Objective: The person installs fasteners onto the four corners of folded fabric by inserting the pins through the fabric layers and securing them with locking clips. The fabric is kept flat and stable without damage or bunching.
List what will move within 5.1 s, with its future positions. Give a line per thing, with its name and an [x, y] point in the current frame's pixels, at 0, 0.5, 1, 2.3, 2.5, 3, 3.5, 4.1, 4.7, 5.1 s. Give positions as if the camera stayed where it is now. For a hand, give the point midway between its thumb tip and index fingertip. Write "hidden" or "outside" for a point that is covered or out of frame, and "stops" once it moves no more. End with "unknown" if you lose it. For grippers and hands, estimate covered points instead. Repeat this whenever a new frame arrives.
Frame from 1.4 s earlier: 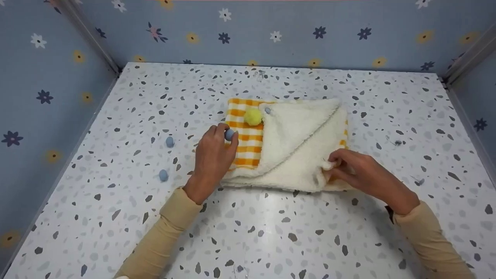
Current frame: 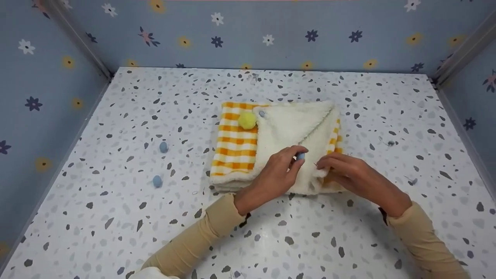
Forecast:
blue locking clip: [301, 157] [307, 159] [309, 159] [320, 154] [320, 154] [319, 151] [317, 142] [301, 123] [280, 107] [270, 105]
left hand: [301, 152] [307, 157] [308, 155] [317, 160] [309, 163] [308, 168] [303, 156] [284, 140] [263, 127] [255, 126]
right hand: [317, 171] [317, 173] [317, 172] [321, 160] [321, 159] [321, 162] [317, 148] [302, 128] [281, 110] [271, 104]

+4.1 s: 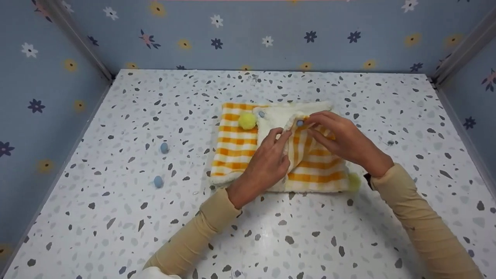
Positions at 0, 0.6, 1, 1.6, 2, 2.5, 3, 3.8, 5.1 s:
blue locking clip: [300, 123] [279, 107] [270, 105] [266, 108] stops
left hand: [284, 140] [263, 127] [255, 126] [258, 128] [267, 127] [287, 135] [307, 150] [335, 175] [312, 159]
right hand: [301, 127] [281, 110] [270, 105] [266, 106] [273, 114] [292, 130] [314, 145] [344, 159] [398, 173]

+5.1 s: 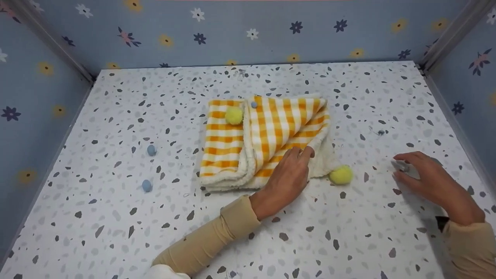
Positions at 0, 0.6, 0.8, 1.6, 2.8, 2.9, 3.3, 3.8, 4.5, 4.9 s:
fastener pin with blue-grey head: [403, 168] [402, 170] [400, 170] [379, 161] [326, 151] [323, 152] [310, 154] [303, 154] [301, 154] [301, 157]
left hand: [302, 154] [292, 144] [290, 143] [287, 134] [290, 135] [291, 136] [292, 137] [296, 140] [292, 141] [296, 146]
right hand: [389, 163] [398, 171] [396, 172] [374, 159] [326, 154] [322, 154] [310, 156] [303, 155] [298, 149] [301, 154]

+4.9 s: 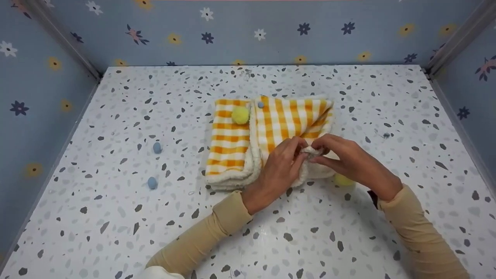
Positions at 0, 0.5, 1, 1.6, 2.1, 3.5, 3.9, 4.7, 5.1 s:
left hand: [303, 146] [303, 149] [302, 148] [303, 148] [305, 148] [254, 146] [226, 139] [182, 134] [161, 140]

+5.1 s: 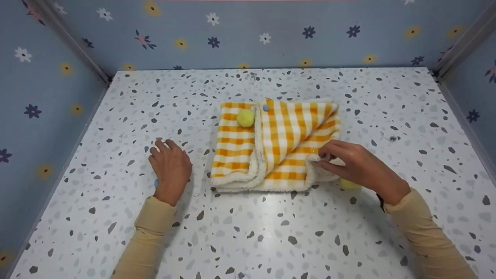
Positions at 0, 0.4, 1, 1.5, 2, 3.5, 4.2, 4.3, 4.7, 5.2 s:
blue locking clip: hidden hidden hidden hidden [206, 138] [283, 147] [301, 156] stops
left hand: [168, 142] [167, 149] [170, 149] [174, 143] [205, 133] [281, 142] [301, 152] stops

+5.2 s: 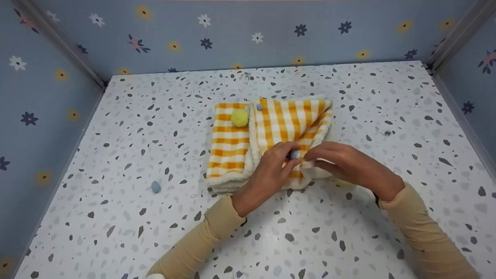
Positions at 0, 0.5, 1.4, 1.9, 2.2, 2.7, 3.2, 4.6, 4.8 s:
blue locking clip: [295, 155] [294, 155] [300, 157] [300, 142] [295, 130] [281, 110] [266, 103] [265, 111] [265, 111]
fastener pin with blue-grey head: hidden hidden hidden [304, 148] [298, 135] [281, 110] [266, 103] [265, 111] [265, 111]
left hand: [296, 151] [296, 151] [300, 154] [289, 145] [284, 143] [274, 121] [261, 114] [278, 124] [288, 131]
right hand: [305, 161] [306, 162] [304, 160] [302, 149] [297, 136] [281, 113] [265, 106] [285, 127] [297, 133]

